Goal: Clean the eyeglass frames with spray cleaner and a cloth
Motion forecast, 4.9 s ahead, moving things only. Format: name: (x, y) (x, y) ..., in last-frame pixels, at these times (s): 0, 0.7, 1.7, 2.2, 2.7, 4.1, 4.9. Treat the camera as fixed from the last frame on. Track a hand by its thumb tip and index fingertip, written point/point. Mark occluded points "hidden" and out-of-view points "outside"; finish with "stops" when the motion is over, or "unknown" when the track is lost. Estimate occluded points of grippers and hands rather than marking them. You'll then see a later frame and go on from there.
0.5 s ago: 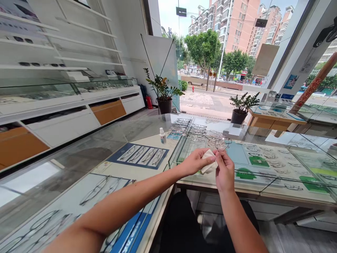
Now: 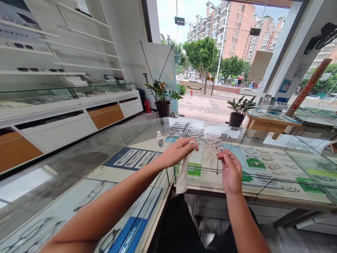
cream cleaning cloth: (183, 173) (191, 157) (182, 148) (181, 148) (183, 149) (180, 178) (175, 178)
dark-framed eyeglasses: (213, 153) (206, 155) (202, 150) (204, 152) (203, 150) (196, 146) (167, 134)
left hand: (199, 144)/(194, 152) (209, 164)/(205, 145) (204, 153)/(194, 138) (204, 154)/(195, 140) (203, 152)/(195, 139) (196, 147)/(198, 156) (192, 168)/(187, 167)
right hand: (224, 153)/(220, 157) (214, 161)/(212, 169) (223, 157)/(216, 158) (222, 158)/(216, 157) (224, 158)/(221, 155) (203, 152)/(201, 151) (171, 137)/(171, 138)

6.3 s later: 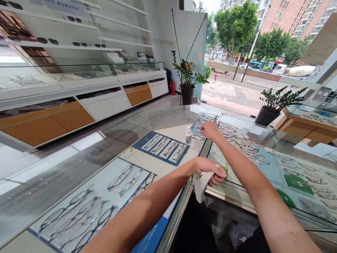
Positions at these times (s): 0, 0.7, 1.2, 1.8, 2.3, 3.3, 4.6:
cream cleaning cloth: (202, 184) (203, 184) (204, 183) (216, 171) (217, 170) (210, 169) (219, 149)
thin wire-framed eyeglasses: hidden hidden (202, 124) (216, 149) (217, 150) (222, 144) (239, 131)
left hand: (228, 176)/(214, 173) (228, 177)/(214, 173) (225, 170)/(212, 169) (219, 147)/(215, 149) (219, 148)/(212, 151) (212, 143)/(211, 147) (216, 148)/(214, 145)
right hand: (201, 129)/(201, 132) (200, 129)/(201, 132) (204, 125)/(203, 127) (222, 147)/(218, 147) (219, 147)/(219, 148) (233, 139)/(234, 143) (244, 132)/(241, 136)

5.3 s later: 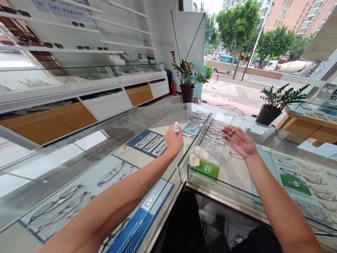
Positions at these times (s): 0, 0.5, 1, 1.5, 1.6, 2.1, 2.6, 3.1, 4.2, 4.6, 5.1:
cream cleaning cloth: (198, 155) (198, 155) (198, 155) (198, 155) (198, 155) (198, 155) (198, 155) (198, 155) (198, 155) (201, 156) (203, 146)
small white spray bottle: (176, 131) (201, 145) (198, 145) (202, 148) (202, 149) (204, 151) (156, 120) (155, 121) (158, 125) stops
thin wire-framed eyeglasses: (231, 128) (224, 131) (214, 149) (212, 148) (213, 149) (218, 146) stops
left hand: (180, 128)/(179, 128) (209, 147)/(204, 149) (198, 131)/(200, 150) (206, 138)/(205, 152) (206, 139)/(205, 154) (208, 141)/(206, 155) (162, 115)/(160, 121) (161, 121)/(158, 124) (183, 129)/(179, 123) (200, 163)/(201, 152) (202, 142)/(200, 144)
right hand: (235, 131)/(233, 131) (224, 136)/(224, 137) (211, 146)/(212, 147) (211, 146)/(212, 148) (214, 143)/(215, 145) (218, 139)/(219, 142) stops

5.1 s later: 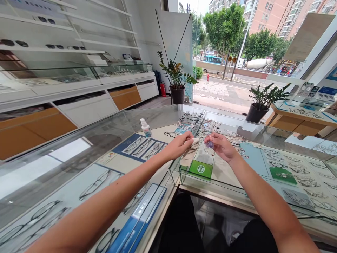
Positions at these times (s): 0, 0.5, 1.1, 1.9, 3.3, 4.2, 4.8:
cream cleaning cloth: (193, 146) (197, 150) (190, 149) (198, 151) (200, 151) (201, 157) (199, 159)
thin wire-framed eyeglasses: (209, 143) (208, 144) (206, 144) (206, 145) (205, 149) (205, 151) (204, 151)
left hand: (194, 142)/(191, 144) (196, 133)/(192, 139) (199, 137)/(192, 141) (200, 137)/(197, 143) (192, 143)/(197, 144) (203, 146)/(199, 151) (203, 149)/(201, 149)
right hand: (209, 137)/(210, 141) (207, 138)/(209, 142) (207, 139)/(208, 142) (205, 142)/(205, 144) (201, 144)/(205, 146) (199, 146)/(203, 147) (201, 145)/(202, 146)

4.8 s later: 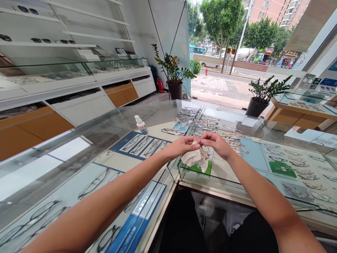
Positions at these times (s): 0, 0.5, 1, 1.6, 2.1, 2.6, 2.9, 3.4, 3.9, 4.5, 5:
cream cleaning cloth: (196, 157) (196, 157) (196, 159) (193, 166) (195, 163) (195, 154) stops
thin wire-framed eyeglasses: (203, 148) (203, 147) (202, 149) (195, 153) (196, 152) (202, 144) stops
left hand: (202, 145)/(200, 145) (201, 145)/(199, 145) (202, 148)/(200, 146) (200, 160)/(195, 153) (201, 153)/(199, 149) (196, 144)/(200, 142) (195, 142)/(199, 143) (198, 142)/(202, 143) (198, 141)/(200, 144) (206, 148)/(205, 151) (206, 147)/(203, 147)
right hand: (199, 141)/(200, 142) (200, 140)/(199, 142) (197, 143)/(198, 145) (192, 155)/(197, 153) (193, 150)/(193, 149) (200, 135)/(197, 139) (201, 134)/(198, 139) (202, 137)/(198, 139) (202, 138)/(200, 139) (202, 138)/(200, 140) (199, 140)/(199, 139)

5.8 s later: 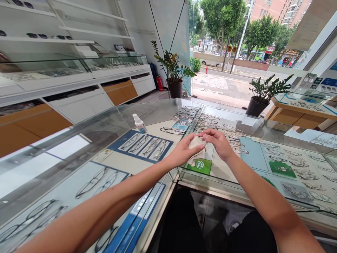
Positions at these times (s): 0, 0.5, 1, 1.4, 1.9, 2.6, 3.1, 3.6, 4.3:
left hand: (206, 146)/(199, 144) (206, 147)/(198, 145) (206, 146)/(199, 144) (206, 147)/(199, 144) (207, 146)/(203, 144) (205, 141)/(201, 144) (205, 142)/(202, 146) (205, 142)/(202, 145) (203, 138)/(200, 146)
right hand: (202, 135)/(201, 136) (198, 138)/(201, 138) (198, 141)/(201, 138) (199, 142)/(201, 138) (205, 136)/(203, 135) (206, 136)/(203, 136) (203, 137)/(203, 137) stops

